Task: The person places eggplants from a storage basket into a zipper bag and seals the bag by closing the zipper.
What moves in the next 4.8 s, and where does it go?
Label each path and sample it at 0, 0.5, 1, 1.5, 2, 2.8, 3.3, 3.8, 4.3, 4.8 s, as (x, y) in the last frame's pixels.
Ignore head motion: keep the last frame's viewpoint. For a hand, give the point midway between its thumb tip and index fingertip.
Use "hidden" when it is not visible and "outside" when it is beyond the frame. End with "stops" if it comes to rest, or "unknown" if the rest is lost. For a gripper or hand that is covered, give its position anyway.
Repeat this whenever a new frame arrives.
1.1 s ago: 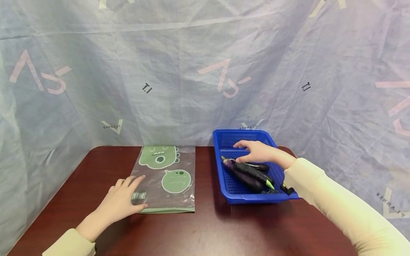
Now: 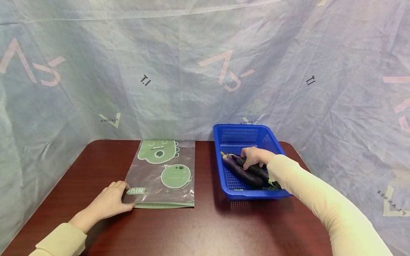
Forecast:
dark cucumber with bright green tip: (256, 169) (256, 171) (259, 170) (259, 166) (258, 161) (246, 159) (234, 164) (219, 168) (205, 182) (194, 194)
left hand: (132, 198) (127, 202) (126, 202) (126, 195) (128, 190) (131, 189) (129, 186) stops
right hand: (244, 163) (253, 166) (252, 165) (251, 159) (249, 152) (233, 143) (222, 146) (208, 156) (197, 172) (185, 186)

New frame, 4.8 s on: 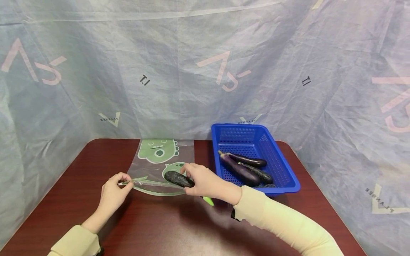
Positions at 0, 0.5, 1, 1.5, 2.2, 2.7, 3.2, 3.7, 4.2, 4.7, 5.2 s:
dark cucumber with bright green tip: (189, 185) (180, 190) (177, 196) (173, 196) (173, 196) (176, 197) (177, 198) (178, 196) (172, 194) (167, 192) (167, 192)
right hand: (184, 182) (178, 190) (173, 194) (167, 195) (171, 194) (175, 205) (184, 206) (183, 202) (175, 198) (169, 195) (168, 195)

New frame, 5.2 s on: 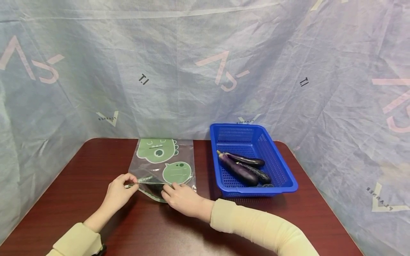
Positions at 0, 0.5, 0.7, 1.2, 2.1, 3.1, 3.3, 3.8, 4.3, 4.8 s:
dark cucumber with bright green tip: (166, 192) (167, 192) (168, 192) (167, 191) (154, 186) (154, 183) stops
right hand: (167, 195) (171, 201) (173, 201) (175, 200) (162, 198) (160, 196) (162, 197) (170, 198) (181, 188) (201, 170)

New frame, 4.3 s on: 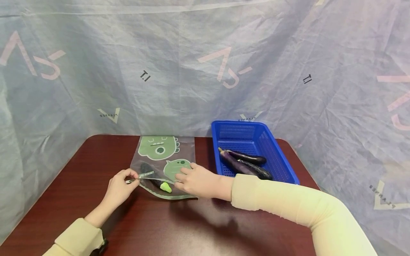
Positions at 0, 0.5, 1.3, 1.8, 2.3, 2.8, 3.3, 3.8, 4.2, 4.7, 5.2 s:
right hand: (182, 185) (203, 167) (226, 146) (237, 145) (244, 150) (248, 155) (247, 157) (246, 157) (245, 156) (246, 153) (244, 152)

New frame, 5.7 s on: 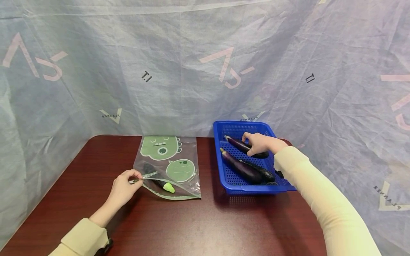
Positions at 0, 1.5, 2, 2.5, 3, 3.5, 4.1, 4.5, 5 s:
slender purple eggplant: (245, 148) (228, 139) (219, 147) (212, 158) (203, 169) (196, 179) (190, 188) (188, 192) (186, 195)
right hand: (246, 148) (230, 140) (222, 149) (216, 160) (208, 171) (203, 179) (196, 187) (194, 193) (192, 193)

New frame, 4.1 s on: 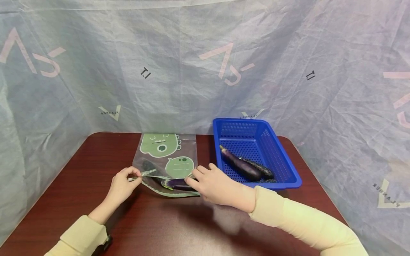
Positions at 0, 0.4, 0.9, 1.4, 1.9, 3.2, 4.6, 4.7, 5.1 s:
slender purple eggplant: (188, 185) (186, 189) (184, 192) (181, 193) (177, 190) (168, 187) (170, 187) (169, 187) (165, 186)
right hand: (194, 184) (193, 190) (191, 190) (185, 191) (182, 190) (172, 187) (180, 198) (180, 198) (174, 196)

